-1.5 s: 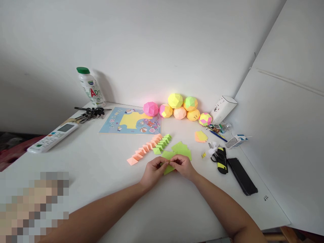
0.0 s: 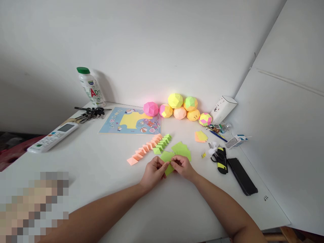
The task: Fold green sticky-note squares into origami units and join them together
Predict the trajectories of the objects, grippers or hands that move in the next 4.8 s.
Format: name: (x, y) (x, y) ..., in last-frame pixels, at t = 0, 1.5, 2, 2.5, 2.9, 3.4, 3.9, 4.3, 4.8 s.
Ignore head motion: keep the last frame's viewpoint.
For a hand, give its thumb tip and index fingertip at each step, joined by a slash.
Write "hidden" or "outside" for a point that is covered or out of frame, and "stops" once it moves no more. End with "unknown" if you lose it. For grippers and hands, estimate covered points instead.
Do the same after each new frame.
green sticky-note origami piece: (169, 167) (169, 168) (169, 168) (169, 168) (169, 168) (171, 168) (171, 167) (171, 165) (168, 160)
left hand: (169, 162)/(162, 167) (169, 162)/(164, 169) (169, 162)/(161, 170) (169, 162)/(160, 171) (168, 161)/(164, 165) (167, 166)/(171, 164) (169, 166)/(171, 164) (169, 163)/(169, 162) (166, 159)/(164, 156)
right hand: (171, 163)/(172, 166) (170, 163)/(172, 165) (170, 164)/(171, 166) (170, 163)/(171, 166) (170, 164)/(172, 166) (172, 160)/(172, 165) (172, 160)/(169, 162) (173, 159)/(169, 159) (171, 163)/(169, 157)

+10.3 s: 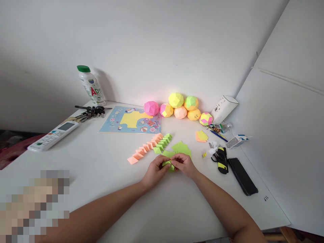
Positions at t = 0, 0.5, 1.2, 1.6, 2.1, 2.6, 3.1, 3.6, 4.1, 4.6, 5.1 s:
left hand: (170, 164)/(171, 162) (170, 163)/(170, 161) (169, 161)/(170, 163) (170, 161)/(168, 163) (170, 161)/(169, 164) (170, 161)/(167, 167) (169, 160)/(166, 167) (171, 162)/(167, 167) (170, 163)/(168, 168) (168, 160)/(168, 162) (167, 158)/(167, 156)

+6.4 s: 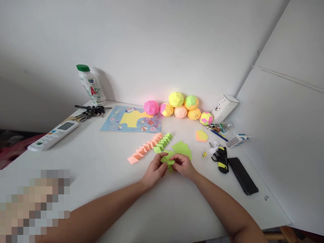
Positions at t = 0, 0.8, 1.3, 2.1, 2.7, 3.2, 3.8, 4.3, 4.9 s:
left hand: (168, 163)/(168, 156) (166, 162)/(166, 155) (166, 164)/(166, 155) (169, 159)/(168, 155) (167, 158)/(167, 155) (166, 157)/(167, 155) (169, 158)/(168, 156) (168, 158)/(165, 163) (168, 158)/(165, 163)

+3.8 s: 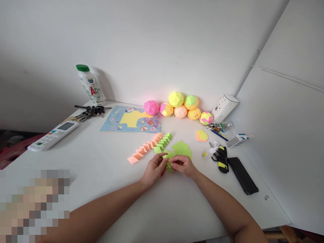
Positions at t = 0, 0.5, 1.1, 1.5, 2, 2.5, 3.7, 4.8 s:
left hand: (169, 158)/(168, 156) (168, 158)/(165, 163) (168, 158)/(165, 163) (170, 160)/(167, 164) (168, 159)/(169, 162) (171, 162)/(172, 162) (171, 163)/(170, 165) (172, 164)/(169, 168)

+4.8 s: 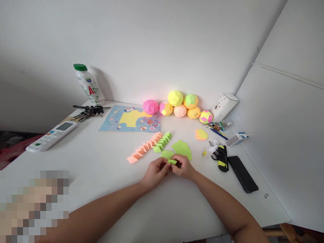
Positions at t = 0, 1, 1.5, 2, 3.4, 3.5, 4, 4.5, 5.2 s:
left hand: (172, 164)/(169, 168) (170, 162)/(168, 166) (169, 161)/(167, 165) (169, 160)/(166, 165) (166, 156)/(168, 159) (166, 156)/(169, 159) (170, 160)/(171, 158) unknown
right hand: (171, 167)/(173, 167) (172, 166)/(173, 166) (172, 165)/(173, 166) (173, 164)/(174, 166) (170, 165)/(169, 164) (170, 165)/(169, 165) (171, 163)/(171, 166) (171, 163)/(171, 165) (171, 166)/(170, 156)

